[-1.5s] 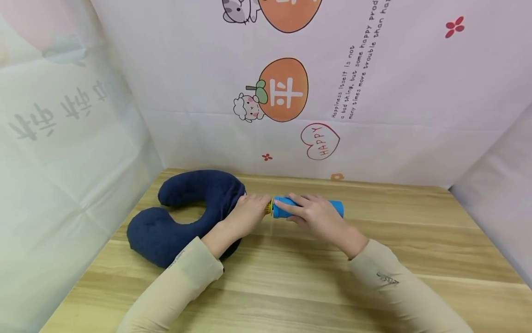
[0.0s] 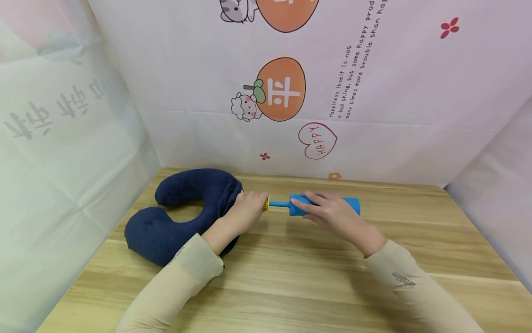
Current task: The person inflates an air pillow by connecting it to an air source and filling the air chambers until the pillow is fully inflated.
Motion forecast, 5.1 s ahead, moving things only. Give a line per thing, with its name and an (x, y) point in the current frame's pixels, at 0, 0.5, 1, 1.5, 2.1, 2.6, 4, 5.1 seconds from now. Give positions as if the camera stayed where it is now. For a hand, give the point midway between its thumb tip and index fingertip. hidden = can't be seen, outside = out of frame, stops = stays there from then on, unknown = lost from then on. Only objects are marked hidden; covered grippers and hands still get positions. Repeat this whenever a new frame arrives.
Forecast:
blue hand air pump with yellow nozzle: (309, 205) (295, 206) (312, 205) (332, 207) (321, 205) (300, 207) (334, 205) (295, 207)
right hand: (302, 211) (283, 211) (309, 210) (337, 212) (321, 209) (291, 212) (340, 209) (284, 211)

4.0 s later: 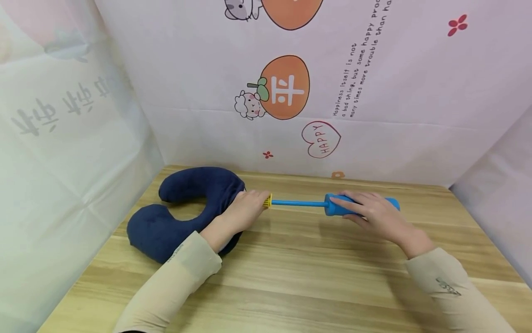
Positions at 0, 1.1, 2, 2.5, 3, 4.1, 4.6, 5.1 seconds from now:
blue hand air pump with yellow nozzle: (338, 204) (298, 206) (324, 206) (336, 205) (317, 204) (304, 205) stops
right hand: (343, 209) (287, 209) (325, 210) (342, 210) (310, 210) (293, 208) (292, 209) (290, 212)

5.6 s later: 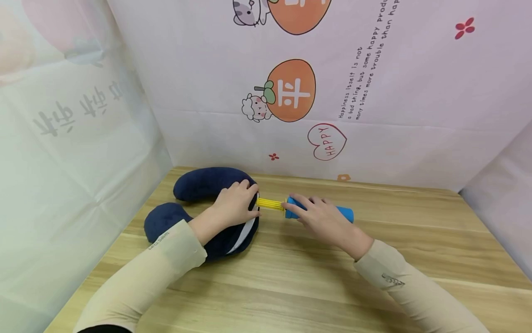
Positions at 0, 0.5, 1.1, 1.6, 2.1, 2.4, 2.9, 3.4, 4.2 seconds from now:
blue hand air pump with yellow nozzle: (307, 209) (310, 210) (309, 210) (307, 209) (307, 207) (307, 205) (308, 199) (308, 196) (318, 193)
left hand: (264, 202) (259, 199) (249, 200) (247, 198) (245, 200) (247, 199) (245, 202) (246, 202) (251, 203)
right hand: (295, 214) (297, 214) (297, 214) (294, 213) (294, 211) (295, 210) (295, 206) (297, 207) (309, 206)

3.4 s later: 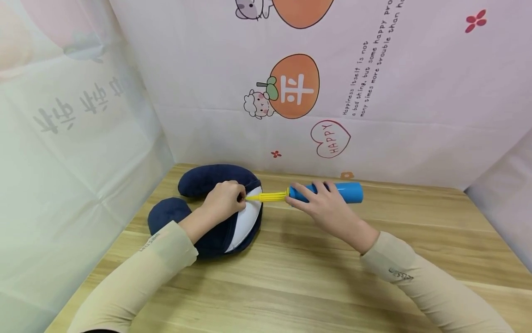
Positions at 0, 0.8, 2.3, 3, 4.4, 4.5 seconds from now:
blue hand air pump with yellow nozzle: (312, 194) (321, 192) (410, 215) (426, 228) (423, 232) (424, 232)
right hand: (300, 206) (313, 205) (399, 195) (419, 205) stops

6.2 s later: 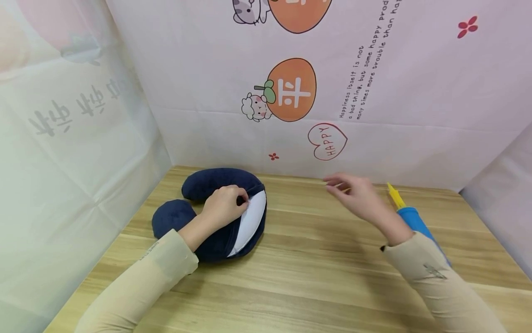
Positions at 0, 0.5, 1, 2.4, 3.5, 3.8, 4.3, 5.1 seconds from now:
right hand: (330, 184) (272, 196) (264, 197) (263, 194) (264, 194) (264, 199) (262, 202) (262, 204)

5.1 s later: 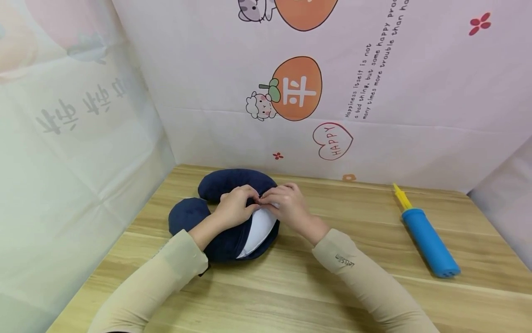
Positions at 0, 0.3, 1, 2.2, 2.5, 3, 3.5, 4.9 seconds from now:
left hand: (265, 206) (265, 206) (265, 206) (261, 205) (258, 205) (269, 209) (273, 216) (279, 211)
right hand: (266, 204) (266, 205) (264, 203) (266, 205) (267, 206) (276, 208) (287, 201) (286, 194)

